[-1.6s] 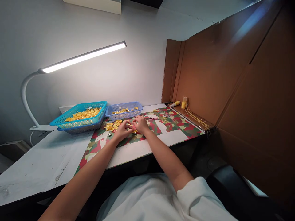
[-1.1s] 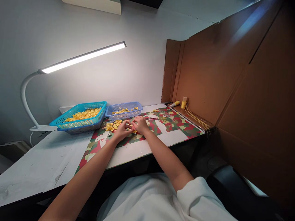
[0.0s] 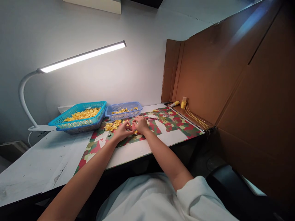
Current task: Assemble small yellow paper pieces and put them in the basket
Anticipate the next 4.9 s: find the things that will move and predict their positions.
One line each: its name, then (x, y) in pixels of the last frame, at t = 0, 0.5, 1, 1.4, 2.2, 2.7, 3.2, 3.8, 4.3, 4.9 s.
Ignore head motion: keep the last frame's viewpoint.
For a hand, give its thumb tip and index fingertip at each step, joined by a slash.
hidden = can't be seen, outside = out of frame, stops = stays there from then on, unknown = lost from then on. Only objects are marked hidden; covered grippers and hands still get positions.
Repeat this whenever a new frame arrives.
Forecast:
small yellow paper assembly: (131, 127) (132, 128) (135, 131) (136, 132) stops
small red and black snips: (152, 118) (152, 118) (152, 118) (152, 118) (152, 118) (152, 118) (152, 118) (152, 118) (151, 119) (138, 125)
left hand: (135, 132)/(130, 127) (135, 132)/(130, 128) (136, 133)/(129, 128) (135, 132)/(128, 131) (135, 132)/(132, 131) (136, 131)/(133, 129) (135, 129)/(132, 128) (134, 126)/(133, 129) stops
right hand: (133, 122)/(132, 124) (134, 122)/(133, 124) (134, 123)/(133, 124) (134, 123)/(134, 124) (133, 123)/(132, 124) (133, 122)/(132, 123) (133, 121)/(131, 123) (138, 119)/(137, 117) (153, 119)/(153, 121) (138, 128)/(145, 129)

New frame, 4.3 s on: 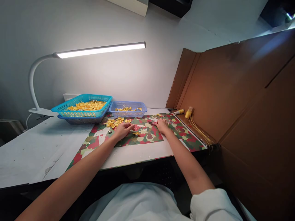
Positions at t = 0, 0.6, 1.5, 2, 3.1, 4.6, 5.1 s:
small yellow paper assembly: (136, 133) (136, 133) (136, 133) (136, 133) (130, 127) (135, 126) (135, 124)
small red and black snips: (154, 123) (142, 127) (140, 128) (140, 128) (156, 127) stops
left hand: (136, 125)/(134, 130) (136, 125)/(135, 129) (136, 125)/(135, 130) (135, 125)/(134, 129) (126, 122)/(125, 124) (134, 125)/(132, 129) (133, 125)/(132, 128)
right hand: (155, 123)/(155, 125) (140, 130)/(147, 133) (137, 130)/(145, 133) (136, 130)/(145, 133) (136, 131)/(138, 132) (136, 126)/(137, 127) (139, 124)/(139, 125)

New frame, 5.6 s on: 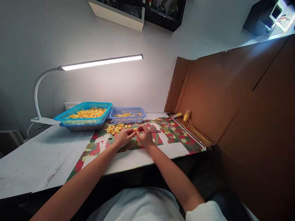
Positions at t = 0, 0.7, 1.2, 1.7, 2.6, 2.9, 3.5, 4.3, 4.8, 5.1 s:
small red and black snips: (156, 131) (156, 131) (156, 131) (156, 131) (156, 131) (152, 130) (148, 124) (141, 129) (141, 129) (145, 130)
right hand: (138, 131)/(138, 131) (137, 133)/(137, 134) (138, 132)/(138, 134) (138, 130)/(139, 132) (137, 131)/(137, 133) (151, 131)/(153, 128) (150, 127)/(149, 127) (142, 131)/(143, 131) (142, 131)/(143, 132) (145, 129)/(145, 131)

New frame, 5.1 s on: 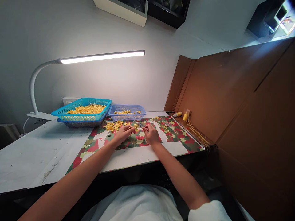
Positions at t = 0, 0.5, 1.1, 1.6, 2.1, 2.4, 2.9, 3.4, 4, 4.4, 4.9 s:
small red and black snips: (144, 128) (141, 130) stops
right hand: (144, 127)/(144, 130) (141, 131)/(144, 133) (139, 132)/(142, 132) stops

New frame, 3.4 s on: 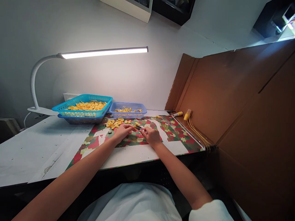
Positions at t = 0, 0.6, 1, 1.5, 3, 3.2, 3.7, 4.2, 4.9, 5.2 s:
small red and black snips: (140, 128) (140, 129) (140, 129) (140, 128) (148, 127) (149, 127) (147, 128) (146, 128) (149, 125) (141, 130)

